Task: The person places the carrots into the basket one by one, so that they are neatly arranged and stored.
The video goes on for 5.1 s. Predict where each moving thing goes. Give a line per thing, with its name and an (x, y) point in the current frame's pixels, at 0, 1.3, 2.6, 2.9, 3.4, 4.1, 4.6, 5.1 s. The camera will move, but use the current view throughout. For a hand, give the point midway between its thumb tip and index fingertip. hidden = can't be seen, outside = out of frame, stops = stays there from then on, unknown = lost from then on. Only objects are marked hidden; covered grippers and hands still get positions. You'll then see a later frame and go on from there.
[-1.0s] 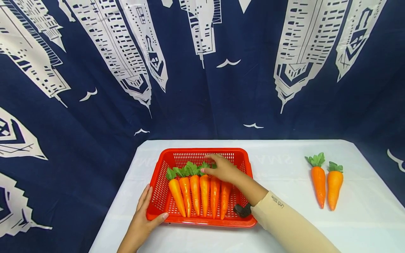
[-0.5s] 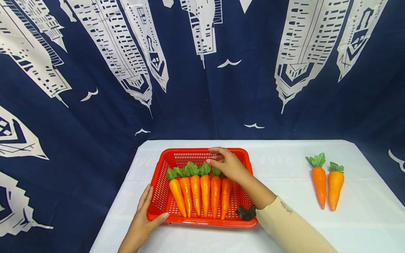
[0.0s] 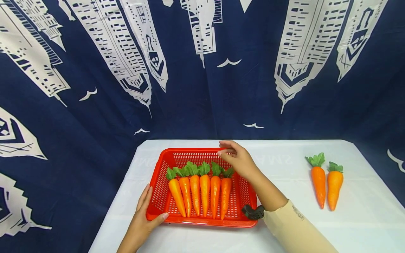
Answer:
dark orange carrot with green leaves: (319, 183) (319, 183) (317, 182) (316, 179) (311, 181) (306, 174) (295, 165) (287, 156)
right hand: (223, 147) (285, 145) (324, 164) (320, 165) (315, 170) (313, 164) (303, 153) (293, 144)

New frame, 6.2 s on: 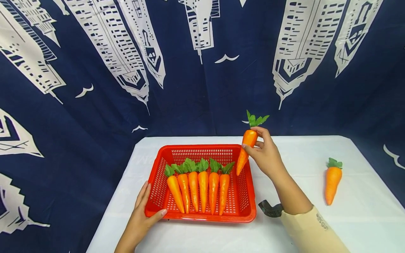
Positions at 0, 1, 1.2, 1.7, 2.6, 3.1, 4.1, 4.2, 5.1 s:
dark orange carrot with green leaves: (246, 148) (214, 153) (211, 157) (208, 169) (211, 182) stops
right hand: (251, 137) (217, 144) (214, 148) (209, 159) (213, 175) (214, 179) (222, 151) (225, 148) (260, 146)

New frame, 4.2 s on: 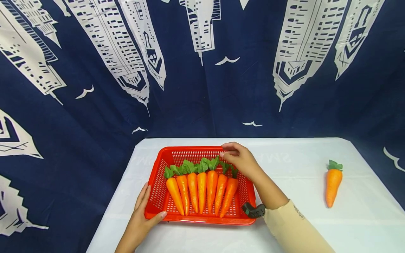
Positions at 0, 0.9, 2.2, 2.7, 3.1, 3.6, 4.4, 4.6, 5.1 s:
light orange carrot with green leaves: (333, 184) (333, 184) hidden (332, 184) (333, 184) (332, 184) (324, 177) (321, 175) (305, 169)
right hand: (225, 150) (261, 147) (328, 163) (344, 172) (341, 176) (342, 179) (336, 169) (332, 168) (316, 161)

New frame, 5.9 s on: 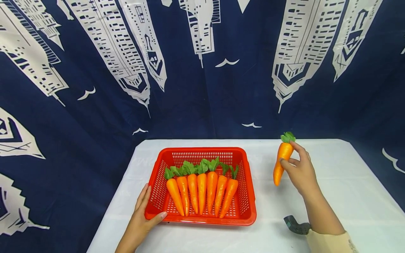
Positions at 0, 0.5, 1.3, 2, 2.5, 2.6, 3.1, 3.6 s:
light orange carrot with green leaves: (282, 159) (269, 153) (233, 148) (208, 164) (203, 175) (201, 177) (197, 189) (195, 190)
right hand: (291, 149) (275, 142) (238, 140) (210, 154) (205, 164) (203, 166) (201, 177) (201, 174)

